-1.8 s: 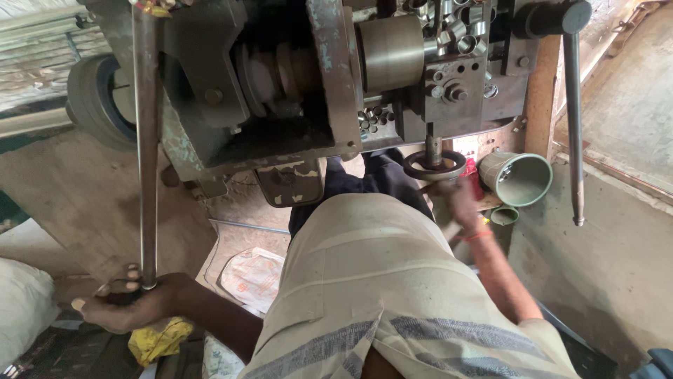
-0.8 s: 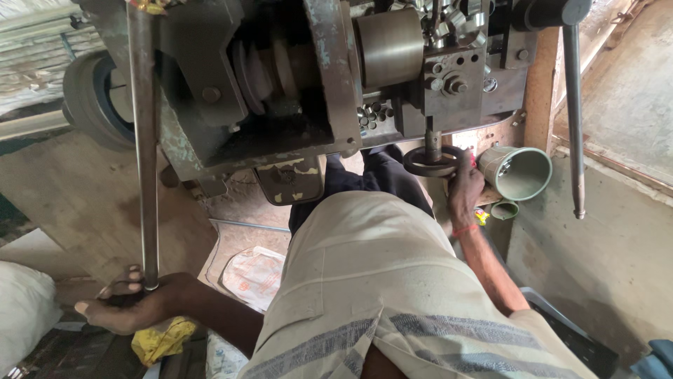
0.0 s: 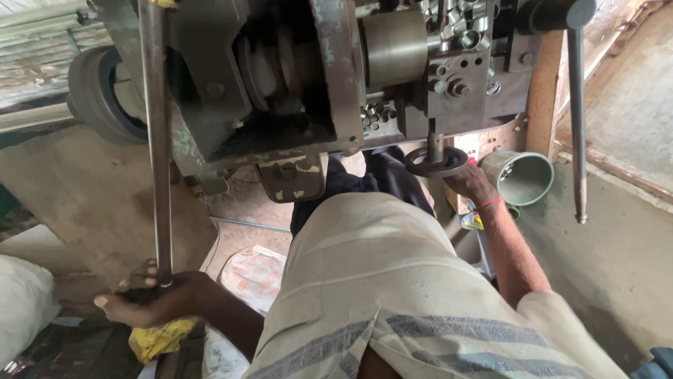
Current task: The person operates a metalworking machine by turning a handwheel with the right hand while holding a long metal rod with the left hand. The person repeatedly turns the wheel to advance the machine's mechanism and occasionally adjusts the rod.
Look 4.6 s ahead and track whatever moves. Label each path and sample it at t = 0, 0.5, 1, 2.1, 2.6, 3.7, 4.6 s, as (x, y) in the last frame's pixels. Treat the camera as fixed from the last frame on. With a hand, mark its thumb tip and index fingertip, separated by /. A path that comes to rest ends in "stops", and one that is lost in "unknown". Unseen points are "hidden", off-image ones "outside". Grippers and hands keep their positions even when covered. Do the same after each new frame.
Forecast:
left hand: (148, 272)/(104, 303) (120, 281)/(84, 299) (102, 296)/(86, 284) (134, 278)/(102, 298) (118, 286)/(87, 299) (99, 297)/(101, 278) (94, 299)/(107, 283)
right hand: (439, 169)/(429, 162) (420, 161)/(415, 157) (488, 153)/(459, 160) (432, 170)/(431, 163) (412, 168)/(412, 165) (447, 167)/(443, 158) (444, 165)/(439, 156)

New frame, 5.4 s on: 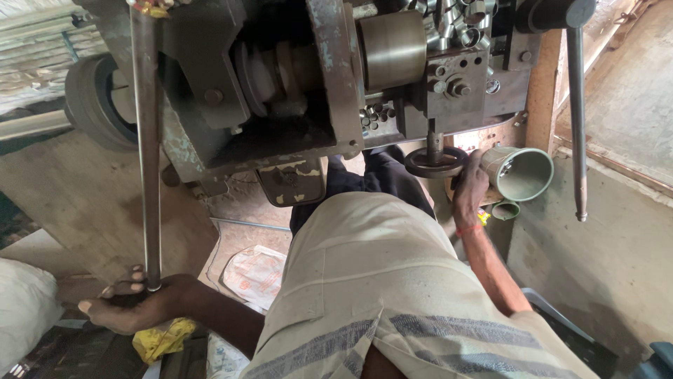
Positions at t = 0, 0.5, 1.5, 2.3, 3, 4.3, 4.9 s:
left hand: (110, 293)/(82, 296) (89, 310)/(115, 289) (105, 293)/(71, 304) (118, 289)/(86, 304) (97, 313)/(113, 289) (126, 285)/(93, 308) (150, 278)/(102, 307)
right hand: (477, 152)/(454, 166) (455, 183)/(445, 181) (419, 174)/(411, 173) (406, 172)/(411, 167) (429, 168)/(424, 161) (430, 171)/(426, 172) (422, 167)/(418, 158)

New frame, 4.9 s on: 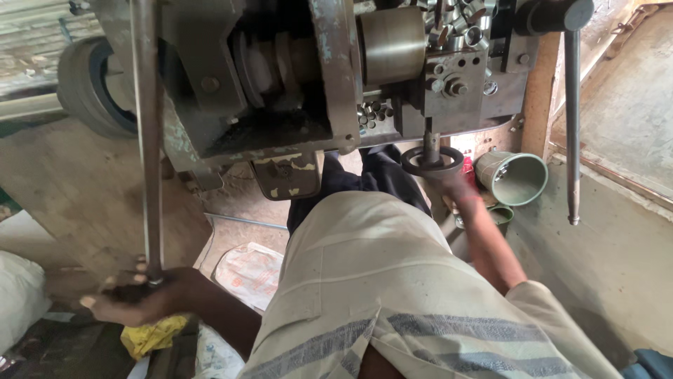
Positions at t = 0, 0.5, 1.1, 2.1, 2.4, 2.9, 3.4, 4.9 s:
left hand: (142, 271)/(91, 299) (96, 286)/(59, 297) (96, 289)/(60, 291) (139, 275)/(89, 305) (109, 281)/(75, 297) (123, 269)/(70, 300) (97, 290)/(68, 292) (119, 279)/(82, 298)
right hand: (418, 166)/(415, 157) (447, 174)/(440, 163) (482, 149)/(447, 151) (431, 169)/(420, 162) (425, 180)/(416, 171) (460, 162)/(438, 165) (470, 157)/(450, 169) (417, 172)/(412, 172)

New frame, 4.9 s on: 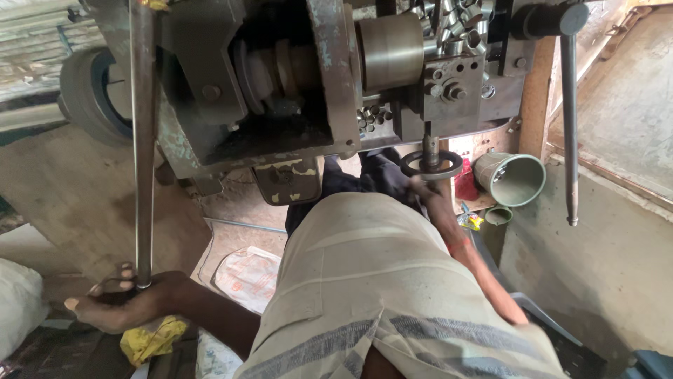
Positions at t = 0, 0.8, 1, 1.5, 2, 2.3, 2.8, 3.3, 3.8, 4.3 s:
left hand: (119, 283)/(82, 303) (110, 274)/(76, 300) (119, 277)/(85, 303) (119, 286)/(89, 300) (99, 295)/(62, 301) (112, 283)/(73, 303) (99, 293)/(64, 299) (126, 275)/(76, 302) (98, 296)/(88, 292) (107, 285)/(68, 301)
right hand: (416, 174)/(411, 174) (412, 173)/(408, 174) (446, 165)/(439, 159) (432, 172)/(420, 165) (410, 169)/(411, 165) (470, 162)/(445, 159) (465, 160)/(441, 171) (441, 196)/(424, 189) (404, 182)/(403, 175) (434, 170)/(426, 168)

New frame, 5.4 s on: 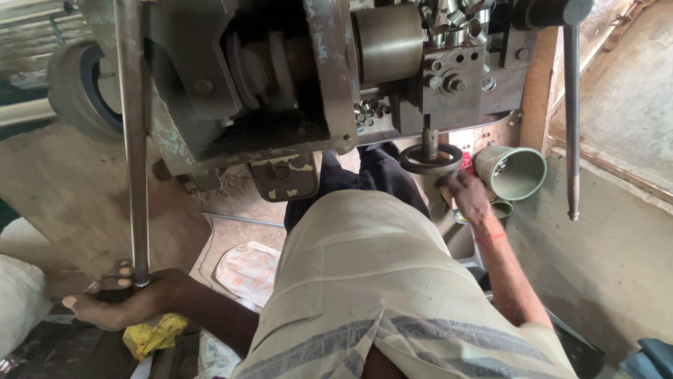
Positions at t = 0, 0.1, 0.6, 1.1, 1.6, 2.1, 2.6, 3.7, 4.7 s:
left hand: (117, 276)/(71, 302) (70, 314)/(84, 307) (120, 274)/(78, 302) (72, 317)/(106, 292) (104, 290)/(68, 302) (98, 299)/(58, 308) (109, 292)/(73, 301) (116, 276)/(70, 309) (94, 296)/(103, 288)
right hand: (443, 180)/(434, 179) (411, 186)/(407, 192) (412, 182)/(407, 171) (461, 160)/(431, 161) (472, 157)/(449, 158) (437, 184)/(431, 183) (401, 176)/(401, 171) (465, 158)/(441, 167) (399, 178)/(402, 176)

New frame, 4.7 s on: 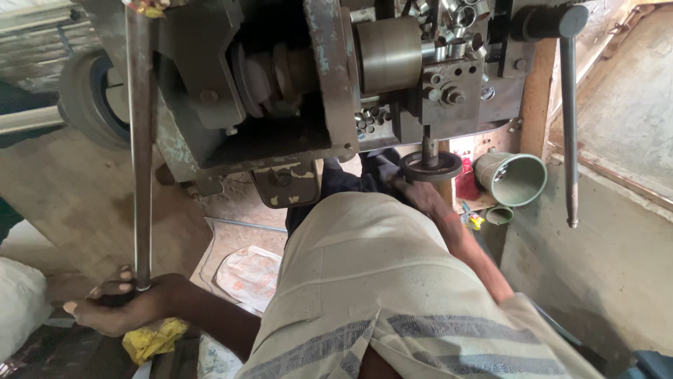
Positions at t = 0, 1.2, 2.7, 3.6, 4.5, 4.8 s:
left hand: (94, 295)/(104, 288) (111, 281)/(68, 301) (97, 298)/(95, 289) (109, 286)/(71, 307) (98, 290)/(60, 310) (117, 279)/(80, 308)
right hand: (399, 180)/(402, 179) (420, 173)/(409, 180) (472, 159)/(443, 159) (440, 186)/(427, 180) (401, 179)/(400, 176) (478, 157)/(444, 158)

